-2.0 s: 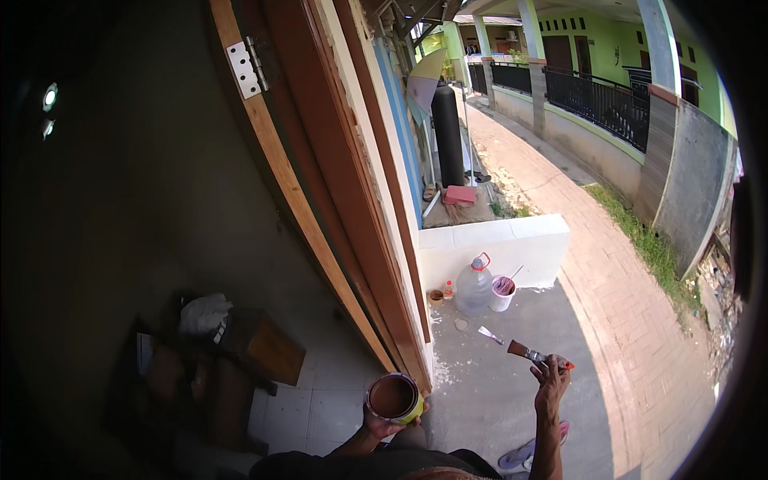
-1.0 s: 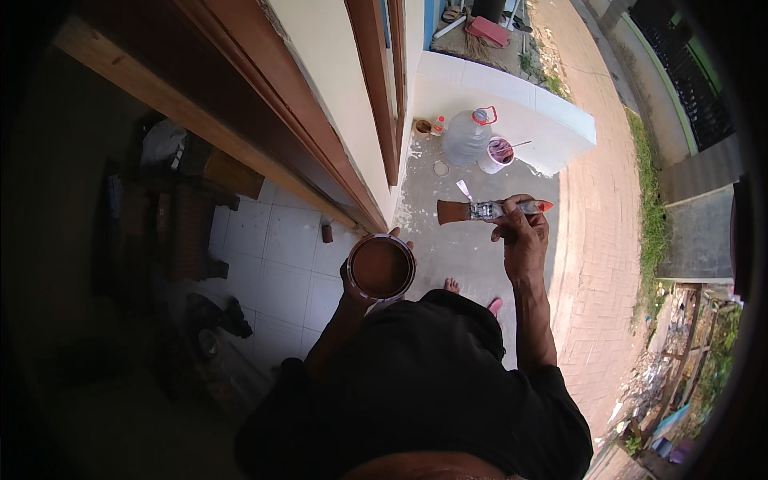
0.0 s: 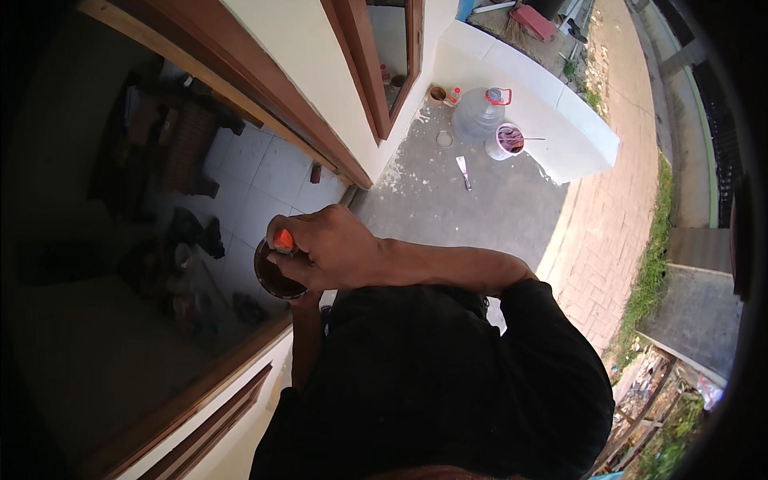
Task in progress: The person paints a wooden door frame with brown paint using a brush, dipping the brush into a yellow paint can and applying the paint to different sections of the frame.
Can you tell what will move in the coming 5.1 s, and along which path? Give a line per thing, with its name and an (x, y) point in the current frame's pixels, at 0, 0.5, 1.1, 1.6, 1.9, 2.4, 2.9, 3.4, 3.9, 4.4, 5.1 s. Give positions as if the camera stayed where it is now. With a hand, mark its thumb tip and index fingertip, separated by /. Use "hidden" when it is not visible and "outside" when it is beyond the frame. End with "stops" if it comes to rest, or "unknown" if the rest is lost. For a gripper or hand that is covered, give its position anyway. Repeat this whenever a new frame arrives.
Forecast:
yellow can of brown paint: (310, 252) (309, 256) (272, 235) (237, 229) (247, 209) (248, 179) (248, 168) (243, 163) (248, 156) (240, 156) (219, 149)
paintbrush with orange-tipped handle: (284, 245) (302, 242) (250, 237) (210, 233) (206, 212) (219, 184) (199, 181) (197, 180) (186, 188) (183, 182) (248, 149)
right hand: (277, 261)/(278, 243) (293, 253)/(296, 238) (240, 243)/(245, 232) (201, 232)/(206, 226) (197, 208)/(205, 205) (212, 181)/(216, 177) (202, 183)/(195, 174) (195, 176)/(198, 174) (187, 188)/(181, 178) (183, 182)/(181, 175) (250, 154)/(243, 148)

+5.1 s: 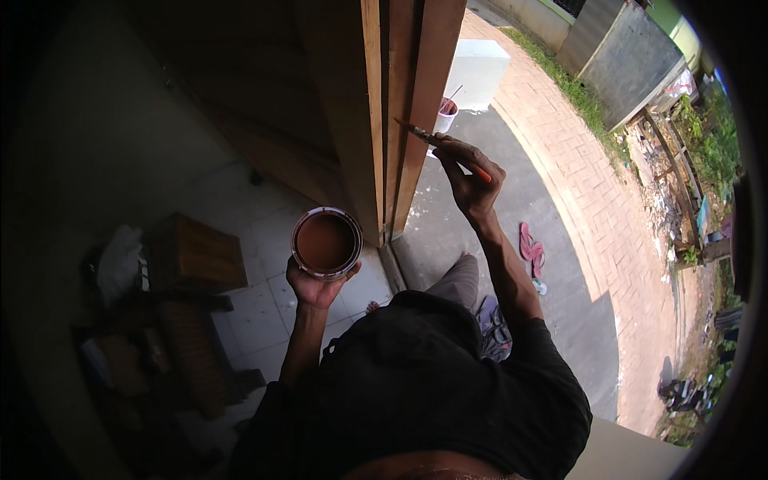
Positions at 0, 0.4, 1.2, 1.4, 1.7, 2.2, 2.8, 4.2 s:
yellow can of brown paint: (326, 242) (311, 247) (297, 258) (298, 258) (305, 257) (305, 254) (309, 253) (310, 260)
paintbrush with orange-tipped handle: (442, 146) (441, 100) (421, 96) (434, 82) (408, 157) (456, 43) (438, 65) (405, 178)
left hand: (290, 249)/(325, 223) (279, 253)/(313, 226) (267, 266)/(306, 230) (266, 267)/(305, 230) (271, 268)/(309, 232) (271, 267)/(313, 230) (275, 265)/(314, 229) (275, 268)/(314, 236)
right hand: (440, 155)/(442, 145) (431, 102)/(436, 91) (412, 101)/(415, 87) (419, 77)/(428, 64) (409, 163)/(406, 156) (437, 32)/(440, 21) (428, 64)/(427, 59) (408, 183)/(404, 178)

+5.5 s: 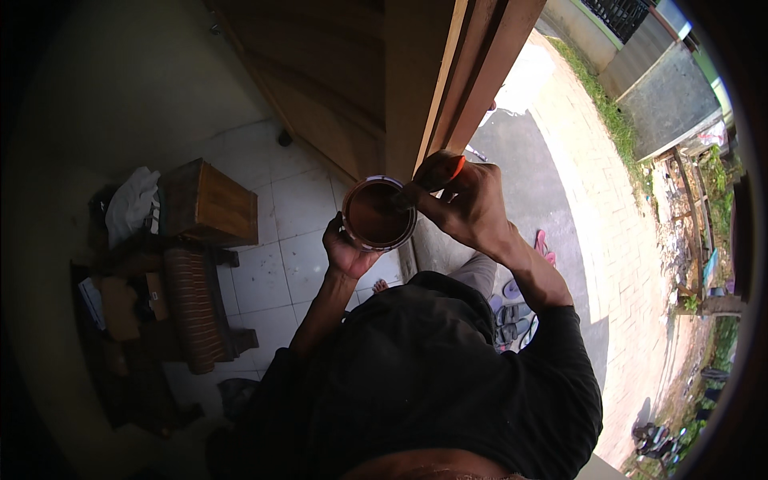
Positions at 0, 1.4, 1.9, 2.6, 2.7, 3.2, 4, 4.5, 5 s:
yellow can of brown paint: (379, 214) (371, 206) (370, 198) (341, 212) (340, 214) (330, 218) (331, 220) (327, 222) (323, 226)
paintbrush with orange-tipped handle: (425, 184) (446, 183) (476, 174) (454, 181) (452, 180) (465, 146) (465, 144) (444, 160) (440, 163)
left hand: (339, 213)/(374, 196) (337, 205)/(379, 185) (338, 199)/(369, 179) (307, 213)/(354, 188) (306, 214)/(353, 189) (299, 213)/(344, 193) (297, 222)/(343, 194) (294, 223)/(340, 196) (290, 231)/(337, 199)
right hand: (410, 193)/(421, 184) (434, 194)/(435, 181) (477, 176)/(479, 168) (450, 182)/(456, 177) (448, 182)/(454, 176) (460, 154)/(464, 147) (460, 149)/(463, 142) (442, 164)/(442, 157) (439, 170)/(440, 164)

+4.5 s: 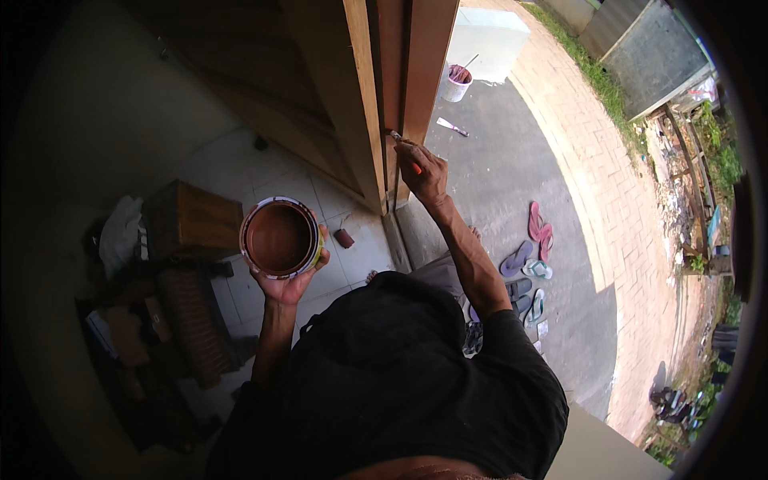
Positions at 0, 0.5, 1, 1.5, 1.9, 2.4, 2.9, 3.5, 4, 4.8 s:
yellow can of brown paint: (281, 239) (277, 244) (282, 243) (272, 249) (273, 251) (279, 250) (283, 248) (317, 247) (303, 252) (299, 239)
paintbrush with orange-tipped handle: (404, 150) (402, 153) (416, 120) (407, 173) (414, 141) (409, 156) (437, 85) (323, 235) (303, 246) (312, 244)
left hand: (247, 246)/(291, 209) (243, 255)/(289, 212) (245, 261)/(292, 212) (239, 257)/(281, 216) (239, 262)/(285, 216) (242, 265)/(288, 216) (247, 263)/(293, 220) (270, 262)/(294, 235) (263, 273)/(283, 243) (261, 259)/(279, 229)
right hand: (404, 154)/(401, 147) (402, 161)/(401, 154) (413, 127)/(417, 120) (406, 178)/(404, 171) (411, 148)/(411, 140) (406, 159)/(404, 153) (429, 93)/(439, 82) (321, 244)/(311, 229) (305, 252)/(285, 242) (315, 251)/(295, 242)

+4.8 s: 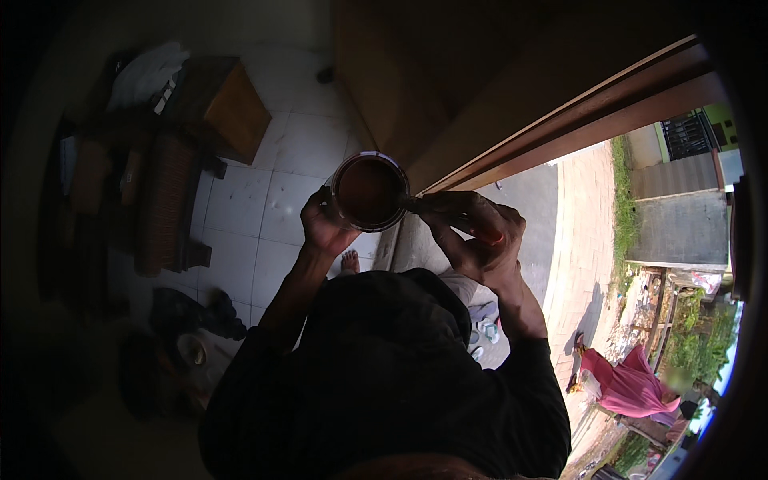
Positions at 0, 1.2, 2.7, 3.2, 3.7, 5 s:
paintbrush with orange-tipped handle: (444, 216) (577, 183) (568, 156) (600, 141) (643, 131) (546, 166)
right hand: (437, 222)/(433, 205) (574, 208)/(581, 191) (568, 158)/(558, 141) (599, 141)/(590, 128) (643, 128)/(636, 114) (545, 170)/(538, 156)

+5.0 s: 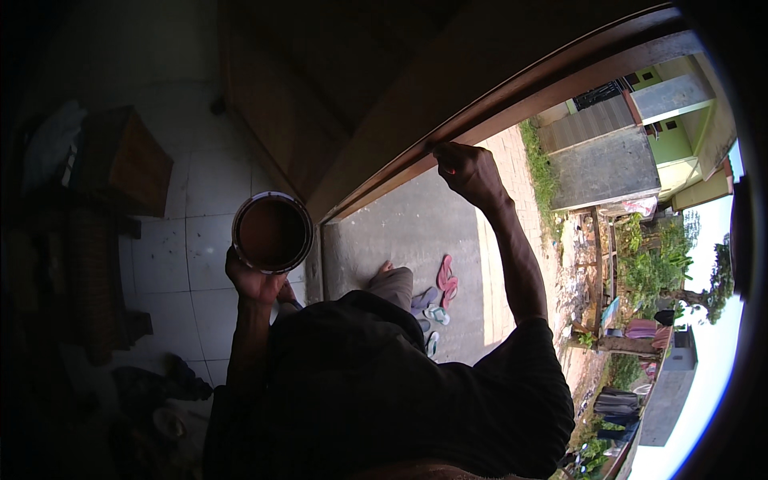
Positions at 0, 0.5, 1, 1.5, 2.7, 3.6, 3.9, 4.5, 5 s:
yellow can of brown paint: (272, 233) (271, 230) (265, 233) (270, 231) (263, 231) (270, 241) (268, 229) (230, 166) (230, 162)
paintbrush with orange-tipped handle: (443, 157) (490, 124) (559, 106) (447, 164) (491, 169) (366, 222) (333, 210) (300, 110) (283, 152)
left hand: (234, 241)/(263, 219) (233, 242)/(261, 218) (236, 238)/(267, 210) (229, 242)/(259, 214) (229, 236)/(268, 210) (221, 243)/(254, 221) (217, 233)/(250, 212) (185, 173)/(214, 150) (201, 143)/(244, 142)
right hand: (443, 161)/(433, 149) (490, 126)/(480, 116) (565, 122)/(561, 104) (448, 165)/(440, 156) (487, 169)/(490, 160) (366, 230)/(369, 211) (321, 219)/(318, 199) (285, 114)/(289, 111) (261, 157)/(272, 143)

